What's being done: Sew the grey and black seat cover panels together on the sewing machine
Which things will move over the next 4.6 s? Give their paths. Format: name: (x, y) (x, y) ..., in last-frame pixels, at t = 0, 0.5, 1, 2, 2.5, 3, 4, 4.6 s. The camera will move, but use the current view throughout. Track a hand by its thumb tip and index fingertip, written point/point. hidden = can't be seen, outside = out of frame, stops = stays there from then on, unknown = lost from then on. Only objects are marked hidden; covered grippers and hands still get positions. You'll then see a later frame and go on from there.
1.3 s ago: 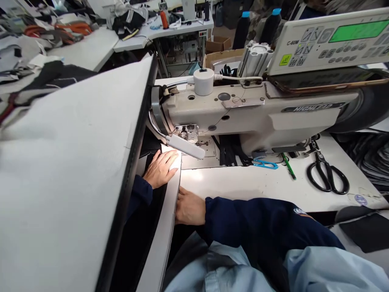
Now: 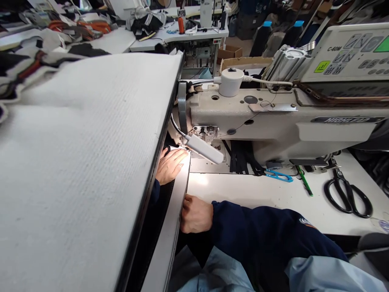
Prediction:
grey and black seat cover: (73, 158) (78, 161) (78, 164) (66, 162) (62, 167) (76, 171) (67, 172) (68, 178)
grey panel with black plastic strip: (167, 223) (168, 224) (168, 223) (164, 226) (166, 225) (166, 220) (168, 219) (172, 215)
left hand: (181, 164)/(188, 154) (182, 164)/(188, 155) (181, 166)/(188, 157) (181, 172)/(186, 163) (182, 164)/(184, 155) (180, 159)/(184, 154) (181, 163)/(184, 157) (181, 154)/(183, 149)
right hand: (180, 218)/(184, 225) (180, 219)/(184, 222) (179, 218)/(183, 221) (175, 214)/(171, 210) (181, 206)/(184, 209) (180, 190)/(183, 192) (176, 212)/(173, 203) (178, 208)/(180, 206)

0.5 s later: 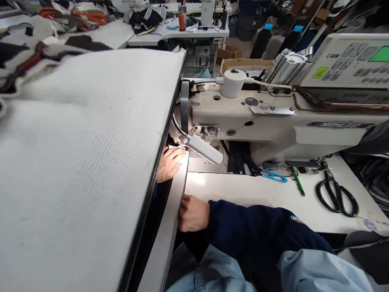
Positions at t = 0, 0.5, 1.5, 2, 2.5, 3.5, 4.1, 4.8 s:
grey and black seat cover: (73, 158) (73, 162) (61, 159) (56, 164) (70, 169) (62, 170) (62, 176) (50, 186)
grey panel with black plastic strip: (165, 223) (165, 222) (161, 226) (163, 225) (163, 220) (165, 219) (169, 215) (164, 219)
left hand: (180, 163)/(186, 155) (179, 165)/(186, 156) (180, 172)/(184, 163) (180, 163)/(183, 155) (179, 159)/(182, 154) (179, 163)/(182, 156) (179, 153)/(182, 149) (178, 195)/(188, 176)
right hand: (177, 218)/(181, 222) (176, 217)/(180, 220) (172, 214)/(168, 209) (179, 205)/(182, 208) (178, 189)/(181, 191) (173, 211)/(170, 202) (175, 208)/(177, 206) (202, 171)/(207, 157)

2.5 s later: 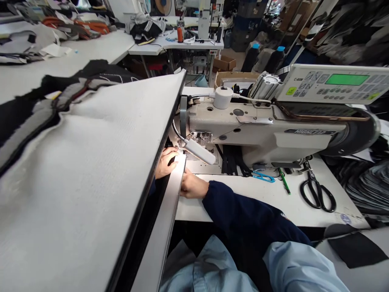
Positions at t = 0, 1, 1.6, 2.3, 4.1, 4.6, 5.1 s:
grey and black seat cover: (76, 170) (68, 171) (67, 177) (61, 185) (96, 154) (92, 154) (96, 159)
grey panel with black plastic strip: (161, 219) (163, 218) (167, 215) (162, 217) (179, 175) (177, 176) (178, 169)
left hand: (176, 161)/(180, 157) (176, 165)/(179, 159) (177, 156)/(179, 152) (176, 194)/(185, 177) (174, 196)/(172, 205) (179, 198)/(182, 201) (180, 194)/(185, 189)
right hand: (176, 190)/(178, 192) (170, 211)/(168, 203) (173, 208)/(175, 206) (198, 173)/(203, 160) unknown

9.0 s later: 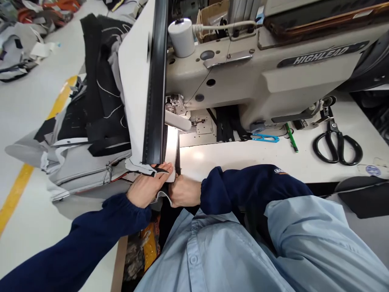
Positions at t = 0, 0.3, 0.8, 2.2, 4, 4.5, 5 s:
grey and black seat cover: (106, 114) (106, 112) (102, 109) (108, 101) (96, 99) (92, 108) (92, 117)
grey panel with black plastic strip: (171, 146) (172, 144) (171, 144) (173, 139) (172, 133) stops
left hand: (156, 179)/(175, 170) (161, 179)/(178, 167) (163, 174)/(180, 163) (169, 156)/(176, 151) (158, 135)/(161, 138) (158, 147)/(155, 151) (163, 173)/(156, 177)

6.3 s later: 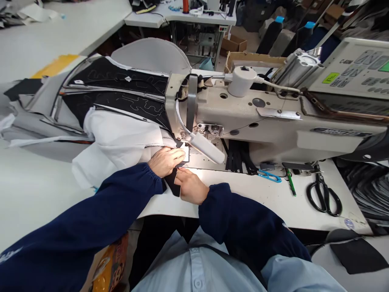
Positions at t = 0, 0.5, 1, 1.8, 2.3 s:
left hand: (175, 160)/(185, 158) (176, 159)/(183, 157) (176, 160)/(183, 159) (173, 160)/(183, 159) (175, 150)/(182, 150)
right hand: (177, 183)/(170, 182) (187, 159)/(181, 160) (186, 164)/(183, 166) (181, 172)/(181, 172) (180, 163)/(180, 160)

